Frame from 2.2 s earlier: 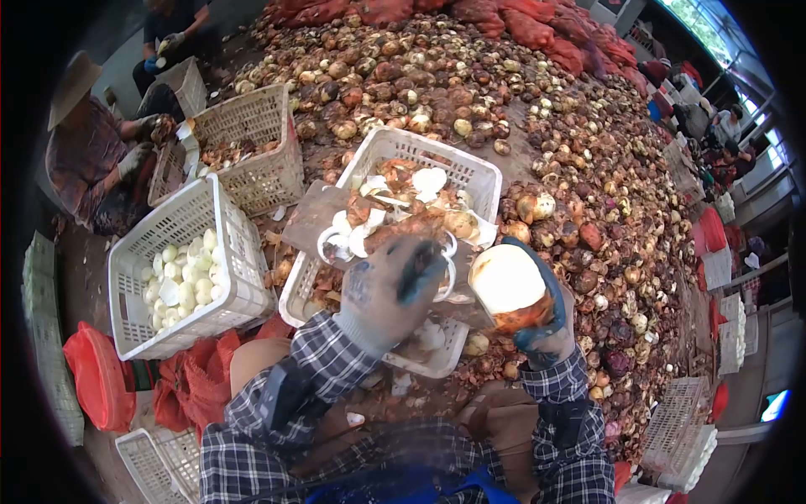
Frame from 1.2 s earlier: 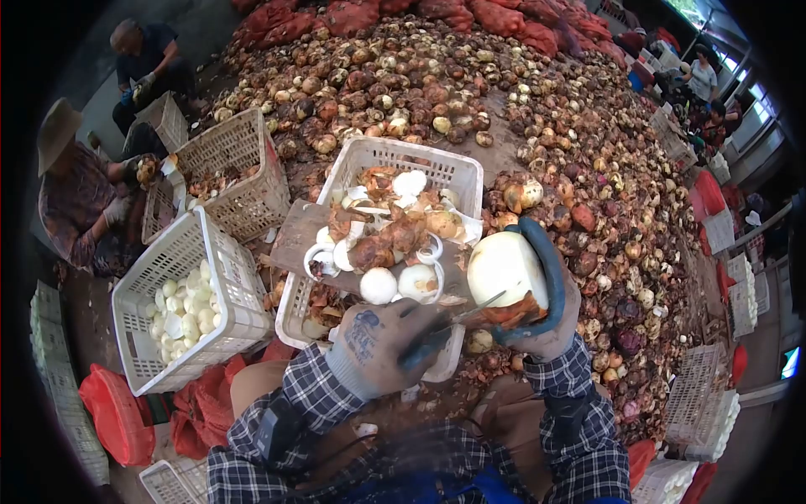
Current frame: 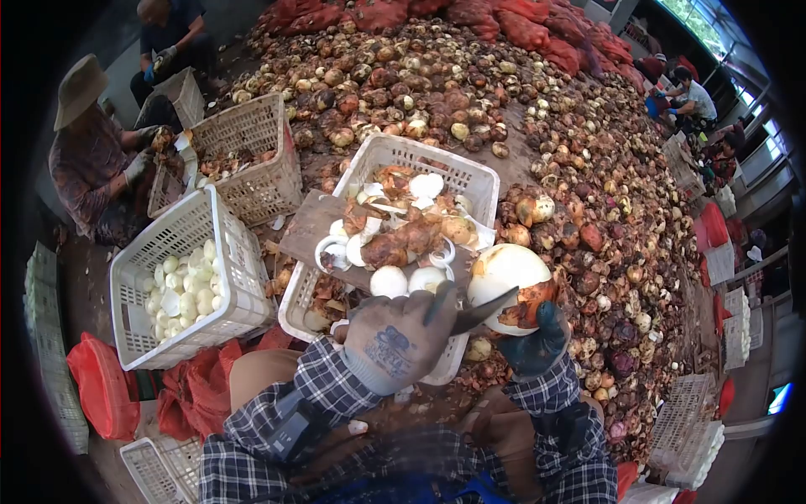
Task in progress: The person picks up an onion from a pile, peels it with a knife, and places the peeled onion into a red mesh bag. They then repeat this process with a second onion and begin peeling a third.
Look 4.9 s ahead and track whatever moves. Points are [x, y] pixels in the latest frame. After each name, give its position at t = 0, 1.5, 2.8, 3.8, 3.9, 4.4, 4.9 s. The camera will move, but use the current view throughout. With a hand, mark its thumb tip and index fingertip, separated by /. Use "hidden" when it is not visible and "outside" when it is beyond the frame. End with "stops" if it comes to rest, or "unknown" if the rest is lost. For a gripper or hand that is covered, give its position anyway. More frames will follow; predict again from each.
wooden-handled knife: [479, 312] [468, 297] [395, 263] [471, 325] [470, 324] [465, 311] [455, 305]
large white onion: [511, 289] [514, 286] [460, 304] [505, 275] [504, 276] [492, 282] [477, 281]
left hand: [429, 341]/[447, 286] [443, 334]/[456, 281] [427, 284]/[435, 257] [435, 352]/[456, 287] [436, 352]/[456, 286] [421, 325]/[438, 277] [419, 327]/[443, 270]
right hand: [550, 309]/[516, 268] [532, 309]/[522, 266] [470, 350]/[483, 256] [547, 293]/[506, 264] [544, 289]/[505, 264] [525, 291]/[499, 266] [487, 303]/[492, 263]

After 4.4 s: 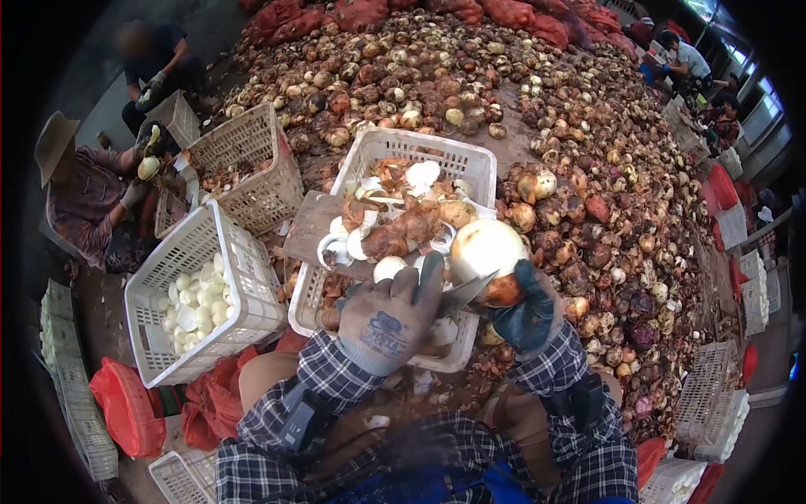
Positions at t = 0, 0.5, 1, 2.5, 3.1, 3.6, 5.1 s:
wooden-handled knife: [463, 294] [453, 288] [441, 287] [430, 264] [457, 270] hidden hidden
large white onion: [489, 261] [474, 262] [466, 277] [480, 265] [487, 286] [495, 287] [482, 286]
left hand: [421, 312]/[432, 261] [419, 314]/[437, 254] [415, 320]/[421, 274] [433, 279]/[427, 264] [462, 277]/[453, 256] [471, 280]/[464, 266] [422, 247]/[415, 227]
right hand: [523, 267]/[496, 245] [485, 283]/[488, 242] [461, 289]/[474, 266] [480, 275]/[501, 246] [494, 308]/[500, 262] [485, 299]/[507, 262] [508, 300]/[483, 249]

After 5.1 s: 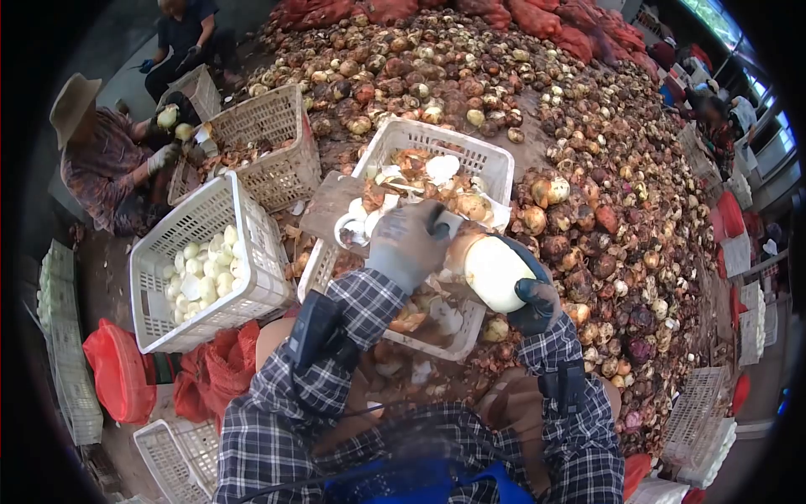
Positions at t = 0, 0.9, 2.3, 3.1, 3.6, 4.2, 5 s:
wooden-handled knife: hidden [451, 263] [478, 267] [477, 252] [476, 238] [459, 227] [452, 238]
large white onion: [496, 272] [477, 276] [501, 257] [524, 249] [517, 252] [510, 257] [521, 249]
left hand: [443, 230]/[437, 211] [452, 270]/[446, 255] [476, 265]/[462, 257] [473, 249]/[457, 221] [484, 273]/[478, 220] [477, 263]/[475, 227] [465, 249]/[471, 251]
right hand: [521, 286]/[500, 238] [466, 288]/[487, 246] [493, 278]/[536, 229] [512, 271]/[542, 222] [485, 289]/[546, 216] [494, 290]/[534, 216] [568, 260]/[525, 208]

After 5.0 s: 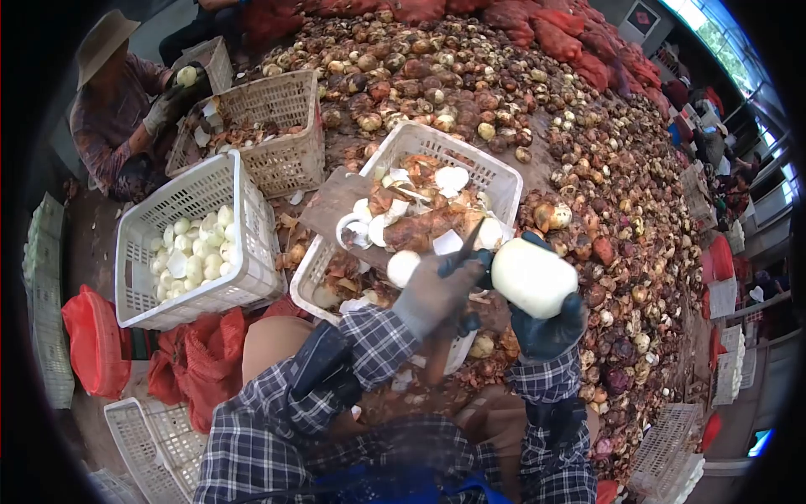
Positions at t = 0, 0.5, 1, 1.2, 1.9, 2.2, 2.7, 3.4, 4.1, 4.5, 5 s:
wooden-handled knife: [462, 256] [453, 248] [397, 373] [470, 321] [488, 310] [479, 299] [487, 320] [475, 318] [472, 314] [462, 284] [467, 277]
large white onion: [533, 278] [524, 267] [553, 293] [554, 295] [542, 299] [518, 284] [529, 289] [506, 287] [498, 286] [476, 287] [476, 287]
left hand: [475, 269]/[478, 272] [489, 290]/[475, 246] [414, 407]/[415, 372] [453, 364]/[468, 318] [473, 358]/[487, 320] [465, 340]/[476, 314] [475, 343]/[487, 310] [472, 336]/[474, 309] [454, 337]/[468, 305] [465, 313]/[463, 262] [461, 312]/[460, 265]
right hand: [579, 296]/[541, 238] [536, 295]/[537, 250] [574, 341]/[572, 246] [608, 338]/[561, 247] [592, 343]/[535, 249] [533, 323]/[534, 247] [564, 314]/[535, 251] [518, 304]/[517, 263] [511, 288]/[509, 267] [465, 298]/[480, 272] [464, 307]/[483, 276]

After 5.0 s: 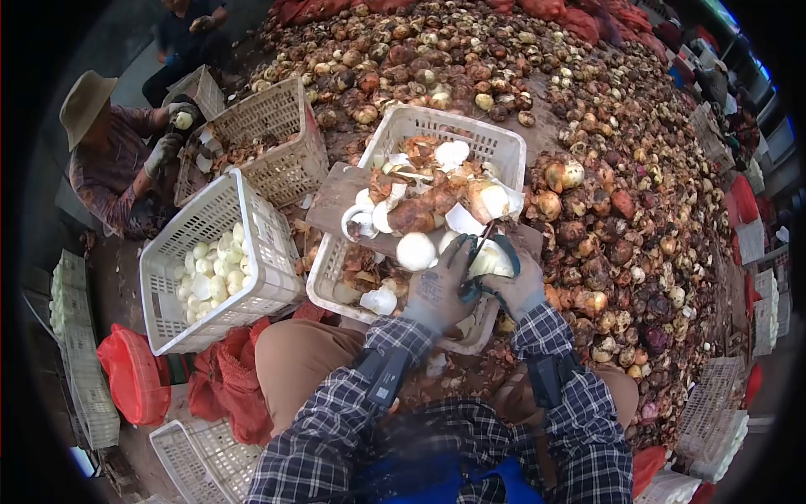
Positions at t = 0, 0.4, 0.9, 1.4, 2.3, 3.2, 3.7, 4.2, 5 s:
wooden-handled knife: [476, 249] [478, 254] [478, 271] [474, 280] [469, 292] [483, 249] [481, 237] [490, 234] [474, 220]
large white onion: [490, 260] [497, 254] [508, 247] [492, 256] [488, 260] [493, 253] [497, 246] [502, 241] [494, 239]
left hand: [476, 287]/[467, 238] [479, 286]/[471, 236] [481, 286]/[475, 265] [473, 295]/[468, 274] [469, 310]/[457, 295] [479, 278]/[476, 229] [482, 269]/[472, 222] [488, 271]/[471, 221] [480, 253]/[470, 215]
right hand: [480, 282]/[495, 246] [482, 273]/[503, 236] [523, 242]/[517, 234] [496, 259]/[500, 241] [485, 272]/[504, 239] [487, 268]/[496, 234] [489, 265]/[505, 220] [494, 251]/[511, 216] [501, 253]/[496, 230]

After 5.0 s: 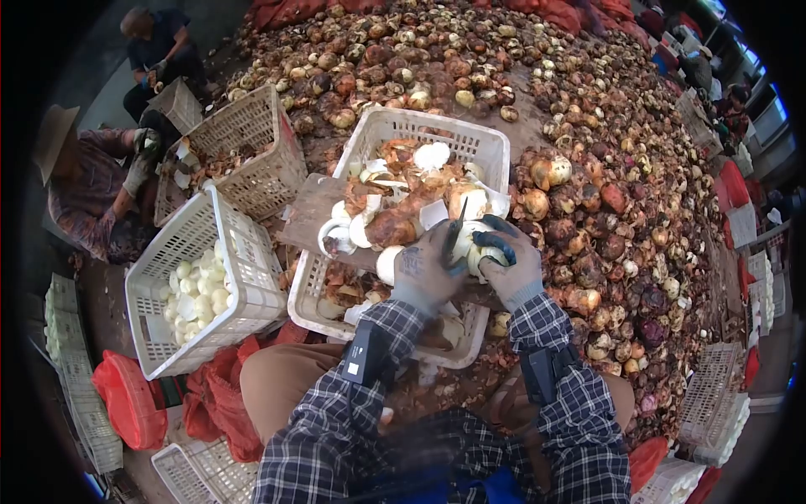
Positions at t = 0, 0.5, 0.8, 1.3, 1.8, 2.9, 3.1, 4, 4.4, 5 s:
wooden-handled knife: [457, 229] [449, 228] [449, 230] [444, 230] [429, 243] hidden hidden [355, 343] [346, 338] [343, 337]
large white onion: [480, 248] [469, 246] [471, 247] [470, 244] [506, 235] [152, 487] hidden hidden hidden hidden
left hand: [465, 264]/[453, 225] [457, 263]/[451, 224] [456, 264]/[451, 225] [453, 262]/[449, 224] [439, 269]/[433, 240] [377, 418]/[386, 410] [360, 423]/[369, 415] [365, 366]/[384, 352] [362, 357]/[370, 340] [359, 358]/[369, 342]
right hand: [488, 263]/[481, 239] [478, 270]/[489, 225] [490, 258]/[490, 229] [481, 262]/[477, 243] [515, 246]/[518, 224] [156, 500]/[147, 471] unknown

